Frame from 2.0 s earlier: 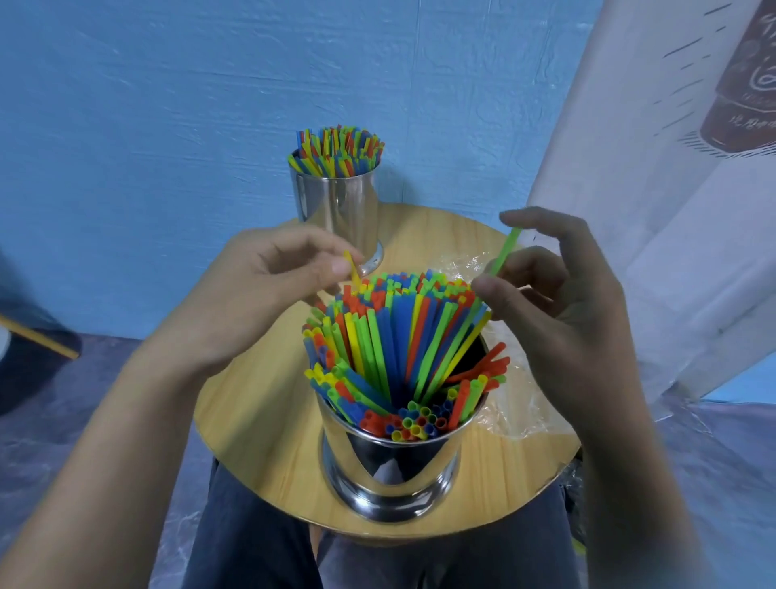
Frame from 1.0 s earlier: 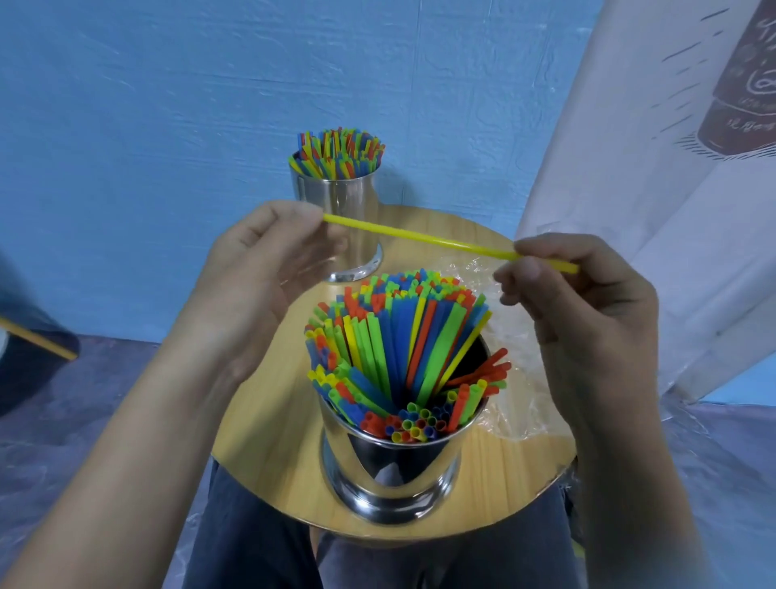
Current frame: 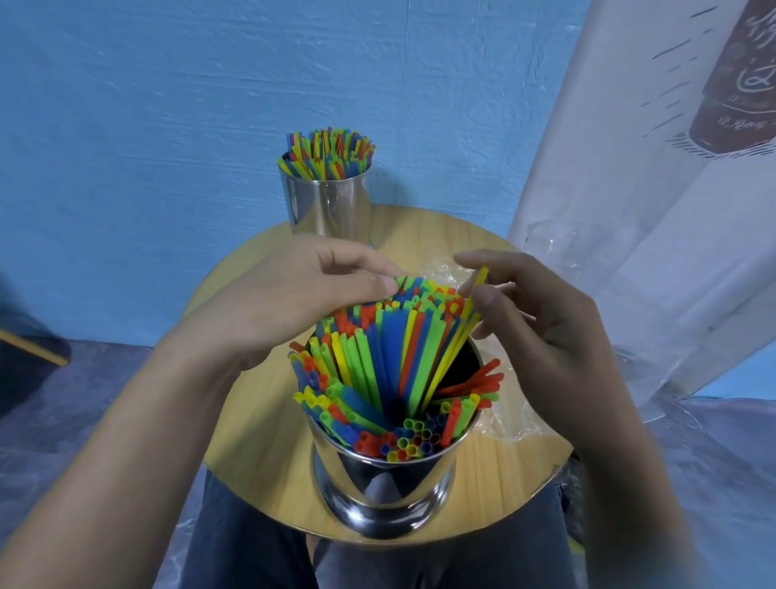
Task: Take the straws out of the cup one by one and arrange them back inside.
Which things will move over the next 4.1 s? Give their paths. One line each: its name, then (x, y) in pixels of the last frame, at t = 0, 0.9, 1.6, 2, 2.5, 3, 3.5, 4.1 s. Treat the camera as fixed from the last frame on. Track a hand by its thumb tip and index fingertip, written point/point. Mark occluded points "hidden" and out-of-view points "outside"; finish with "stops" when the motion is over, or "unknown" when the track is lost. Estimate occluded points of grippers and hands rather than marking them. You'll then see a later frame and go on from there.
pair of green straws: hidden hidden (315, 173) (346, 224) (426, 245) (504, 254) (473, 332) (436, 370)
left hand: (392, 283)/(407, 286) (424, 267)/(420, 279) (230, 65)/(256, 77) (233, 156)/(249, 152) (290, 204)/(304, 225) (351, 247)/(356, 262) (413, 272)/(424, 273) (342, 150)/(346, 159)
right hand: (477, 287)/(457, 264) (471, 293)/(447, 290) (458, 287)/(435, 281) (440, 289)/(427, 275) (510, 266)/(497, 255) (571, 243)/(549, 246) (476, 293)/(482, 287) (454, 313)/(448, 309)

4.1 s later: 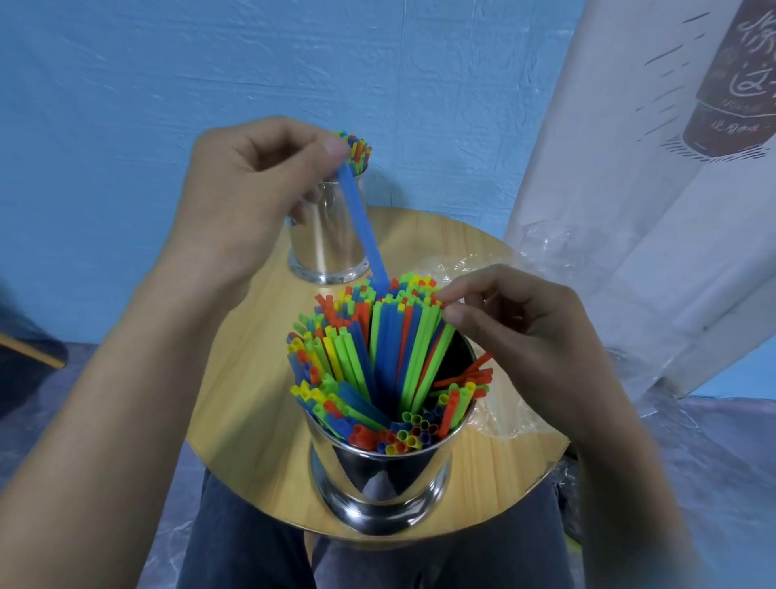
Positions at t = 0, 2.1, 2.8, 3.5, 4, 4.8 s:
blue straw: (364, 231) (530, 289) (444, 355) hidden hidden hidden
pair of green straws: hidden hidden hidden hidden (409, 288) (348, 187)
left hand: (337, 151)/(341, 160) (379, 264)/(404, 259) (410, 285)/(420, 293) (428, 297)/(430, 305) (421, 267)/(418, 280) (250, 88)/(258, 99)
right hand: (448, 310)/(442, 306) (622, 230)/(593, 252) (467, 291)/(440, 292) (464, 299)/(440, 299) (465, 296)/(442, 295) (433, 277)/(424, 261)

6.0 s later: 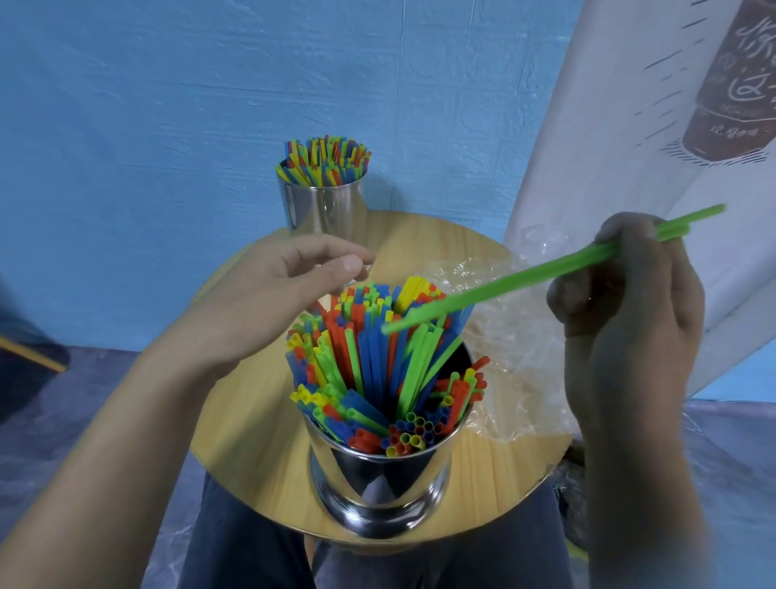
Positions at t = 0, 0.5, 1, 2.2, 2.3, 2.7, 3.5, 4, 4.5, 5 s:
pair of green straws: (552, 268) (455, 330) (441, 370) hidden hidden hidden hidden hidden hidden hidden
yellow straw: hidden hidden hidden (395, 222) (399, 228) (515, 246) (460, 327) hidden hidden hidden
yellow straw: hidden hidden hidden hidden hidden hidden hidden (352, 201) (423, 225) (547, 281)
left hand: (357, 257)/(377, 260) (411, 288)/(427, 287) (418, 285)/(417, 289) (292, 151)/(295, 163) (295, 162)/(298, 175) (382, 240)/(389, 239) (430, 266)/(427, 272) (306, 132)/(318, 110) (296, 175)/(298, 172) (407, 268)/(427, 255)
right hand: (625, 231)/(599, 254) (451, 309)/(470, 252) (451, 308)/(449, 301) (482, 292)/(477, 276) (483, 293)/(480, 280) (618, 241)/(607, 253) (474, 290)/(474, 269) (458, 294)/(451, 310) (488, 279)/(475, 263) (617, 245)/(595, 260)

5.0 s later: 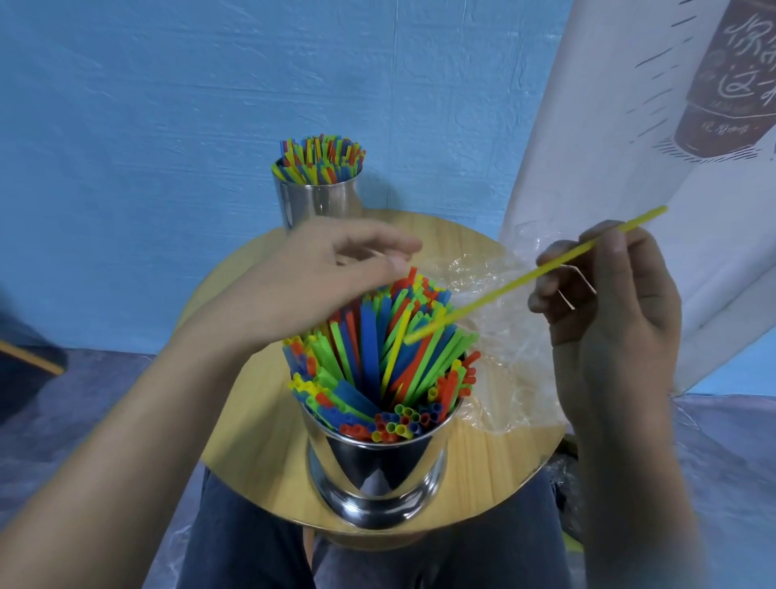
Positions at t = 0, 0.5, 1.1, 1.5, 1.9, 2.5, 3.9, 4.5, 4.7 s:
yellow straw: (536, 273) (458, 316) hidden hidden hidden hidden hidden hidden hidden
red straw: hidden (404, 267) (371, 218) (322, 205) (403, 242) (515, 284) hidden hidden hidden
left hand: (401, 262)/(420, 250) (413, 232)/(420, 241) (354, 138)/(363, 147) (209, 106)/(226, 114) (280, 186)/(292, 196) (352, 256)/(376, 259) (398, 289)/(412, 282) (424, 292)/(422, 290) (432, 290)/(427, 288)
right hand: (603, 237)/(582, 251) (468, 285)/(487, 237) (450, 298)/(440, 301) (447, 293)/(443, 293) (474, 279)/(467, 264) (589, 238)/(560, 257) (445, 299)/(420, 279) (442, 292)/(432, 294) (443, 291)/(432, 293)

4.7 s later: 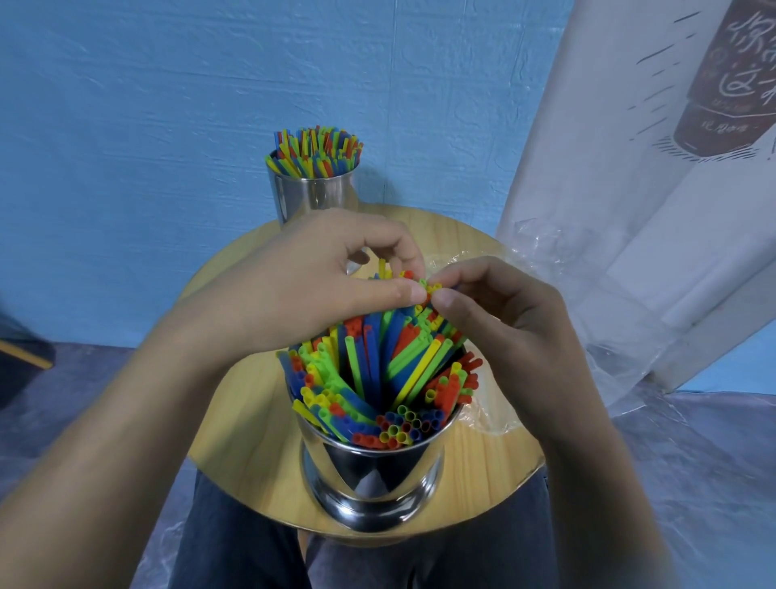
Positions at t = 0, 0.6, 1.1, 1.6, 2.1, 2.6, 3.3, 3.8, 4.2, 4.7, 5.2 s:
green straw: hidden (386, 230) (357, 201) (484, 232) (547, 278) (449, 307) hidden hidden hidden hidden hidden
red straw: hidden hidden hidden hidden hidden hidden (404, 272) (397, 284) (341, 198) (420, 212) (530, 289)
left hand: (433, 290)/(428, 288) (371, 170)/(375, 166) (267, 129)/(263, 120) (358, 209)/(333, 224) (412, 291)/(427, 286) (416, 285)/(416, 277) (424, 285)/(413, 275) (416, 269)/(416, 261) (307, 91)/(311, 87) (289, 131)/(278, 138) (408, 307)/(424, 276)
right hand: (444, 292)/(432, 293) (450, 283)/(433, 282) (463, 272)/(452, 260) (567, 239)/(545, 240) (609, 231)/(582, 239) (461, 283)/(466, 252) (451, 295)/(439, 290) (452, 294)/(442, 289) (455, 292)/(440, 274) (493, 269)/(475, 242) (609, 232)/(576, 250)

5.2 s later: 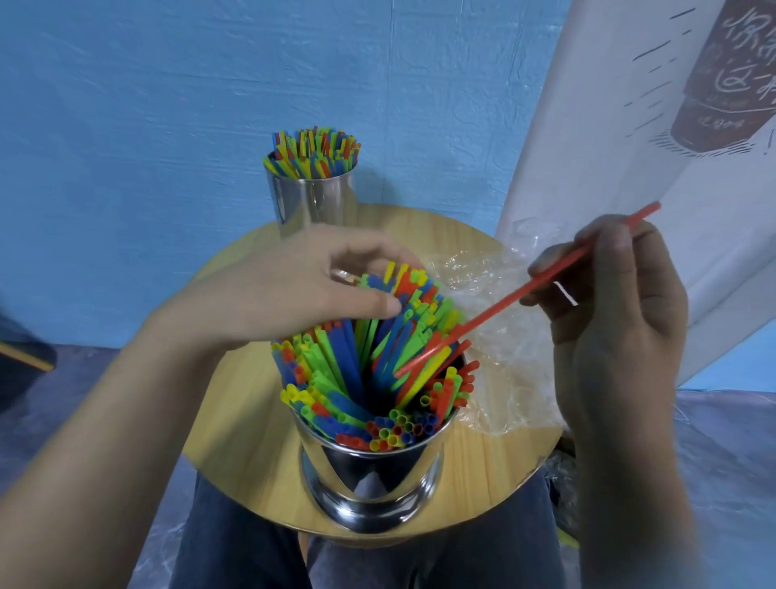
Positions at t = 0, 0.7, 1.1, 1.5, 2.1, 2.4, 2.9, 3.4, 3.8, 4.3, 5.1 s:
red straw: hidden hidden hidden hidden (386, 255) (345, 186) (472, 237) hidden hidden hidden hidden
left hand: (405, 308)/(421, 277) (411, 309)/(417, 300) (409, 306)/(413, 306) (436, 319)/(425, 312) (393, 181)/(404, 172) (290, 83)/(290, 57) (345, 216)/(335, 206) unknown
right hand: (607, 231)/(573, 250) (455, 295)/(443, 288) (454, 310)/(442, 303) (448, 309)/(437, 309) (449, 300)/(439, 307) (449, 303)/(443, 294) (554, 250)/(535, 249) unknown

